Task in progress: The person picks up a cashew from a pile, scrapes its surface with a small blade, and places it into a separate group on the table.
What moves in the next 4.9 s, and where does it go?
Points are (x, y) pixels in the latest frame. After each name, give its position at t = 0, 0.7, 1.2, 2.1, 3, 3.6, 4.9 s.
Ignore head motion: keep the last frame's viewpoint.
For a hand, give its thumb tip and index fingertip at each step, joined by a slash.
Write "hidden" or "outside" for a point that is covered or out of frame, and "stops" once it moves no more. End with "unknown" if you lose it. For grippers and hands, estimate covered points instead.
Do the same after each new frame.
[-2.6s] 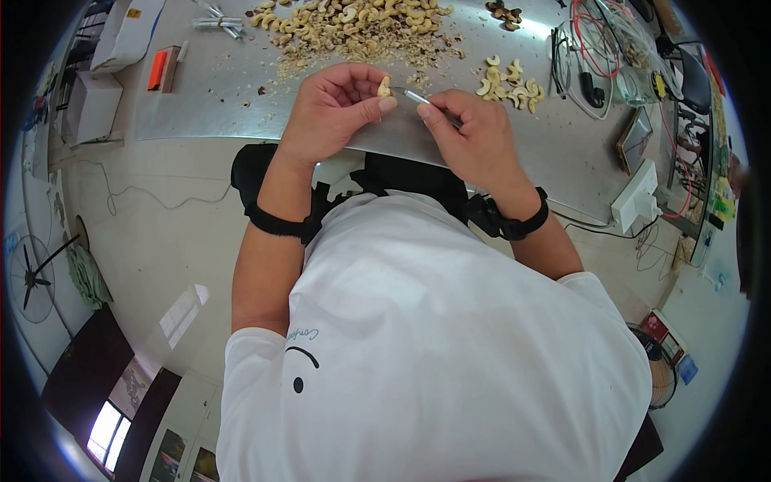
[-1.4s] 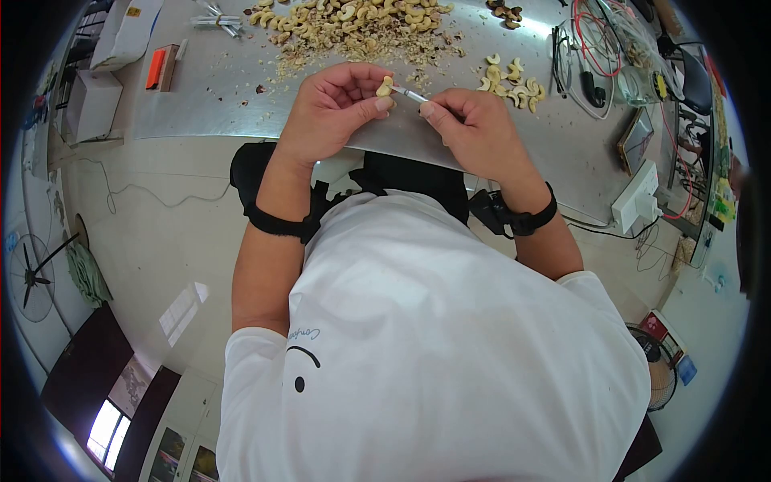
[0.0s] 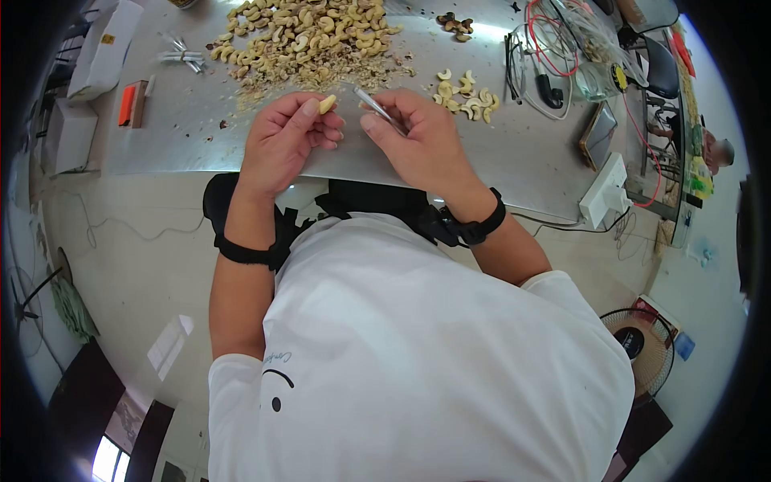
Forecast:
small metal craft knife: (371, 104) (349, 84) (352, 88) (351, 87) (348, 123) (353, 125) (355, 119)
left hand: (306, 103)/(330, 101) (324, 117)/(328, 98) (316, 118)/(313, 111) (321, 119)/(314, 102) (329, 129)/(306, 116) (332, 130)/(309, 119) (325, 125)/(305, 119)
right hand: (368, 120)/(370, 110) (335, 103)/(334, 107) (343, 107)/(338, 112) (345, 104)/(337, 106) (357, 133)/(364, 141) (361, 134)/(362, 142) (363, 128)/(365, 134)

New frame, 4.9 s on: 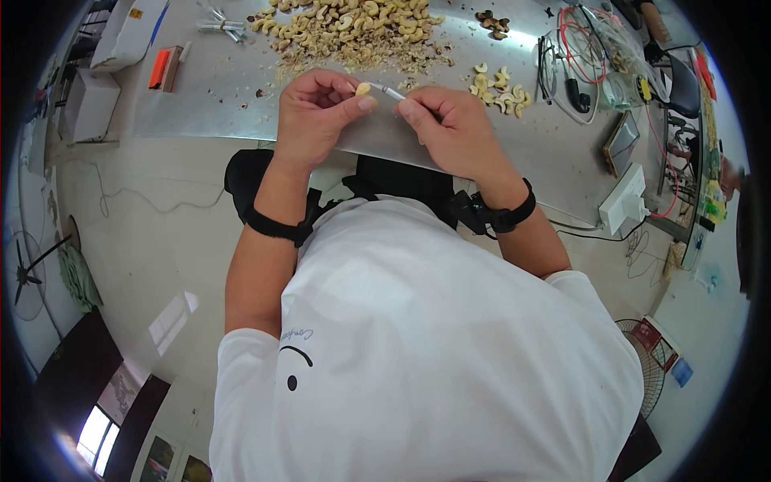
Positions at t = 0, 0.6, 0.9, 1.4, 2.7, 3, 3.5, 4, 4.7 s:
small metal craft knife: (398, 96) (412, 112) (406, 113) (409, 113) (403, 106) (403, 104) (400, 93) (389, 111) (390, 114)
pale cashew: (363, 90) (327, 8) hidden hidden hidden hidden hidden hidden hidden
pale cashew: hidden hidden hidden (372, 3) (362, 93) (364, 99) (359, 85) (355, 96) (356, 98)
left hand: (367, 100)/(348, 91) (324, 9)/(314, 5) outside (374, 6)/outside (375, 108)/(370, 84) (380, 111)/(373, 88) (373, 101)/(369, 75) (361, 117)/(366, 83) (360, 117)/(368, 82)
right hand: (405, 106)/(406, 113) (413, 123)/(410, 126) (407, 124)/(406, 122) (410, 124)/(411, 121) (406, 118)/(402, 121) (401, 117)/(396, 121) (399, 105)/(393, 111) (395, 119)/(397, 132) (396, 123)/(395, 127)

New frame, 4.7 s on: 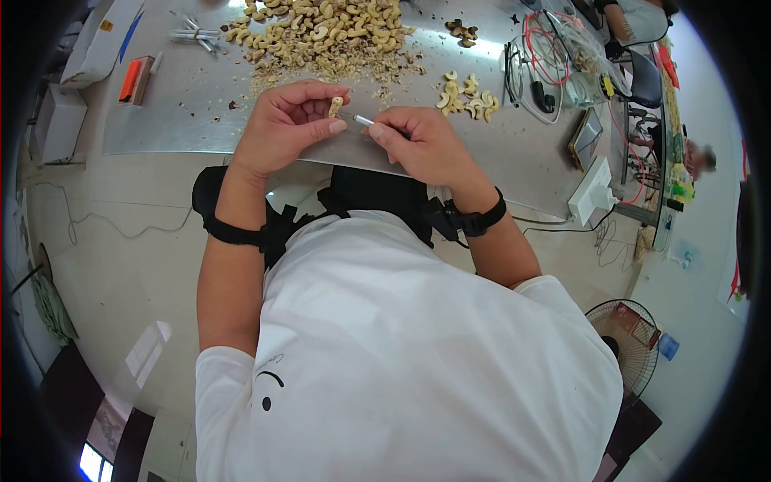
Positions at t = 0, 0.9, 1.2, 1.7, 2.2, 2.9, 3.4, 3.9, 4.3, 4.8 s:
pale cashew: (335, 107) (348, 123) (343, 115) stops
left hand: (339, 127)/(346, 91) (349, 138)/(358, 110) (346, 132)/(351, 101) (347, 131)/(349, 102) (352, 130)/(350, 104) stops
right hand: (374, 131)/(371, 136) (372, 141)/(372, 139) (378, 140)/(377, 143) (373, 137)/(377, 141) (379, 129)/(382, 127) (378, 131)/(383, 129) (372, 134)/(375, 135) (379, 130)/(383, 129) stops

